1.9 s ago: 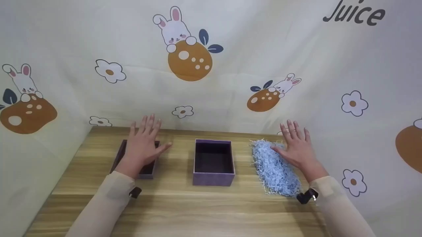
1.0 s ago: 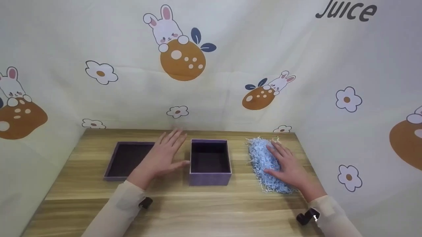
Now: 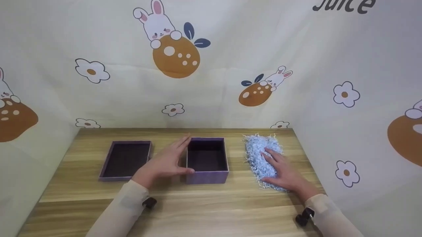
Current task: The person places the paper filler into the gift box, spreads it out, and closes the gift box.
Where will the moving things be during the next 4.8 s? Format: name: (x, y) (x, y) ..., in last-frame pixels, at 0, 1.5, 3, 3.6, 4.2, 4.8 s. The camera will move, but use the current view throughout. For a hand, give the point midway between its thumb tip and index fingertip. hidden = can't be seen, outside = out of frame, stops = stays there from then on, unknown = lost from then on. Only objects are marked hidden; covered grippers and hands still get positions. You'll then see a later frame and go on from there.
light blue shredded paper filler: (264, 161) (263, 152) (208, 154) (201, 156) (199, 158) (199, 159)
right hand: (259, 168) (261, 155) (207, 156) (193, 156) (190, 159) (197, 166)

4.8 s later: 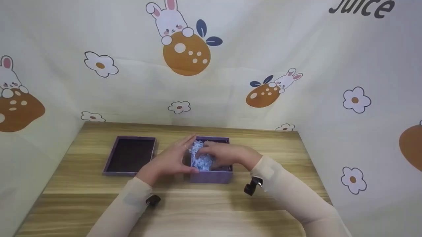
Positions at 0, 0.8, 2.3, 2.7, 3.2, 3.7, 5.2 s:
right hand: (201, 166) (202, 156) (197, 159) (198, 167) (198, 157) (196, 157) (205, 160)

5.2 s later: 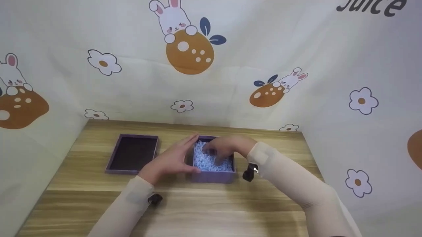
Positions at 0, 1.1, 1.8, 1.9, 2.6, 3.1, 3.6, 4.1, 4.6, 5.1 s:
right hand: (207, 159) (199, 160) (198, 164) (198, 165) (197, 154) (209, 160) (214, 158) (208, 160) (209, 169) (203, 166)

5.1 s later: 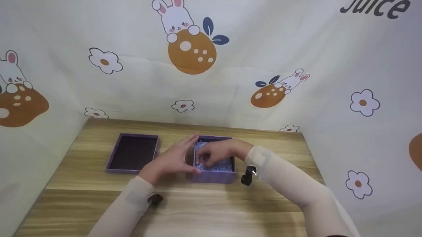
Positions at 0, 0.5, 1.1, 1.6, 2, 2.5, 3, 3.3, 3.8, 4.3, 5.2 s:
right hand: (203, 166) (201, 161) (199, 160) (204, 170) (209, 171) (207, 158) (200, 159) (202, 159) (201, 171) (207, 159) (154, 163)

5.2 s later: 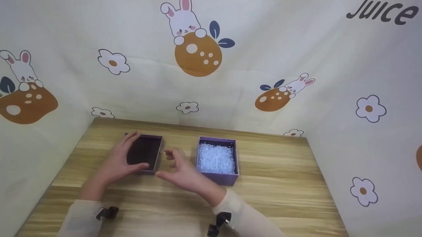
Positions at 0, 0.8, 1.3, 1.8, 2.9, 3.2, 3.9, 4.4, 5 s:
purple gift box lid with bow: (140, 153) (137, 154) (137, 154) (136, 150) (171, 144) (187, 145) (218, 149) (226, 152) (225, 154)
left hand: (141, 151) (119, 161) (119, 161) (117, 157) (151, 150) (166, 150) (195, 157) (200, 159) (199, 156)
right hand: (158, 163) (149, 160) (147, 161) (149, 155) (188, 152) (204, 153) (234, 159) (243, 163) (241, 160)

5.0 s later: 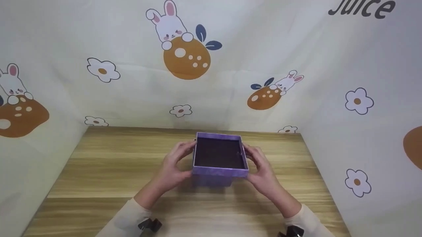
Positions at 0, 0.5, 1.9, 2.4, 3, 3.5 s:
right hand: (236, 160) (238, 156) (235, 155) (231, 158) (227, 160) (225, 163)

